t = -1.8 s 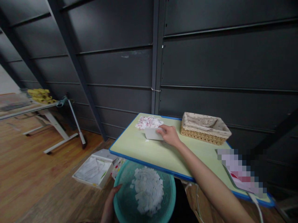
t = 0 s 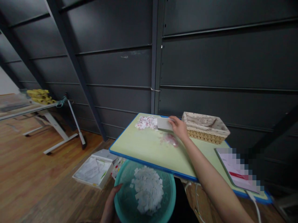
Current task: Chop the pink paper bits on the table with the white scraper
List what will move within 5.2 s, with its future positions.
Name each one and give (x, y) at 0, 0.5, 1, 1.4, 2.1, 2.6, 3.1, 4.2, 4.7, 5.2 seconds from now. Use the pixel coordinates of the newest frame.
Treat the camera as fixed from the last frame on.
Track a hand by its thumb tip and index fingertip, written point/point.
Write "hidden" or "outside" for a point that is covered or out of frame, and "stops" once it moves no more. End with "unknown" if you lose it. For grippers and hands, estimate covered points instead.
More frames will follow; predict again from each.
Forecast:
white plastic scraper: (164, 124) (159, 127) (159, 128) (159, 131) (161, 133) (162, 136) (161, 136) (155, 139) (160, 133) (159, 138)
small white paper scrap: hidden hidden (151, 135) (150, 140) (151, 142) (151, 146) (151, 149) hidden hidden hidden
right hand: (170, 120)/(168, 118) (164, 125)/(162, 123) (165, 124)/(162, 122) (163, 125)/(160, 124) (164, 126)/(162, 125) (164, 128)/(162, 127) (162, 129)/(160, 127) (158, 131)/(156, 129) (164, 127)/(162, 125) (160, 131)/(158, 130)

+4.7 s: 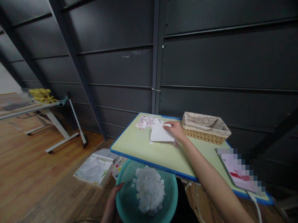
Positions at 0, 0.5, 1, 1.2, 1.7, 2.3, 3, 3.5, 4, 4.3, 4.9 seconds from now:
white plastic scraper: (161, 133) (159, 138) (156, 137) (163, 125) (168, 123) (165, 124) (164, 124) (163, 125) (161, 128) (162, 129) (162, 130)
small white paper scrap: hidden hidden hidden hidden hidden hidden hidden hidden (154, 134) (154, 137) (153, 141)
right hand: (164, 127)/(163, 125) (161, 131)/(159, 130) (158, 129)/(157, 127) (168, 120)/(169, 120) (172, 120)/(172, 123) (170, 122)/(171, 123) (169, 121)/(170, 124) (168, 122)/(168, 124) (165, 124)/(165, 126) stops

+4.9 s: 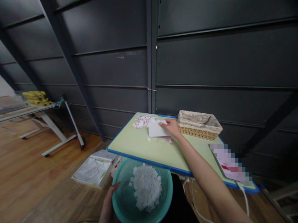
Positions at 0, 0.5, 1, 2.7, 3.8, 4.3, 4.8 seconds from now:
white plastic scraper: (158, 129) (157, 132) (157, 135) hidden (154, 124) (155, 124) (155, 129)
teal colander of white paper pieces: (142, 189) (144, 192) (146, 190) (147, 190) (151, 197) (153, 197) (148, 193)
small white paper scrap: (149, 139) (148, 142) (148, 146) hidden hidden hidden hidden
left hand: (124, 185)/(124, 185) (126, 187)/(126, 188) (126, 184)/(130, 183) (126, 184)/(130, 185) (134, 194)/(139, 191) (134, 195)/(138, 191) (130, 191)/(132, 186)

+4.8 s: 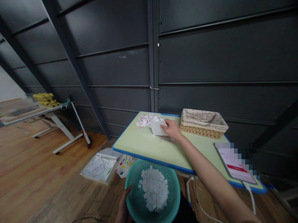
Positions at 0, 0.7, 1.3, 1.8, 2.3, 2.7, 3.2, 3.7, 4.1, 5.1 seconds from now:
white plastic scraper: (158, 128) (158, 136) (156, 125) (153, 129) (155, 121) (160, 122) (157, 122) stops
teal colander of white paper pieces: (153, 190) (143, 185) (149, 184) (152, 185) (155, 185) (153, 186) stops
left hand: (135, 188)/(137, 183) (126, 181)/(128, 179) (129, 178)/(133, 174) (130, 180)/(136, 177) (133, 181)/(134, 180) (131, 181)/(136, 178) (133, 179)/(137, 175) stops
right hand: (162, 125)/(163, 127) (160, 131)/(162, 130) (161, 121)/(161, 122) (157, 127)/(158, 131) (158, 120)/(161, 125) (163, 119)/(165, 124) (160, 120)/(161, 124) (160, 120)/(160, 123) stops

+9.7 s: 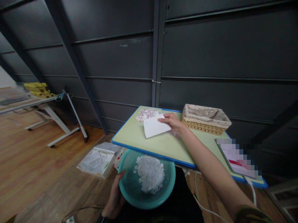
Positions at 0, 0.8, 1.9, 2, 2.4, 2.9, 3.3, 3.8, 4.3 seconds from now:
white plastic scraper: (156, 126) (159, 120) (157, 122) (158, 121) (159, 123) (157, 121) (158, 121) (157, 124) (158, 120)

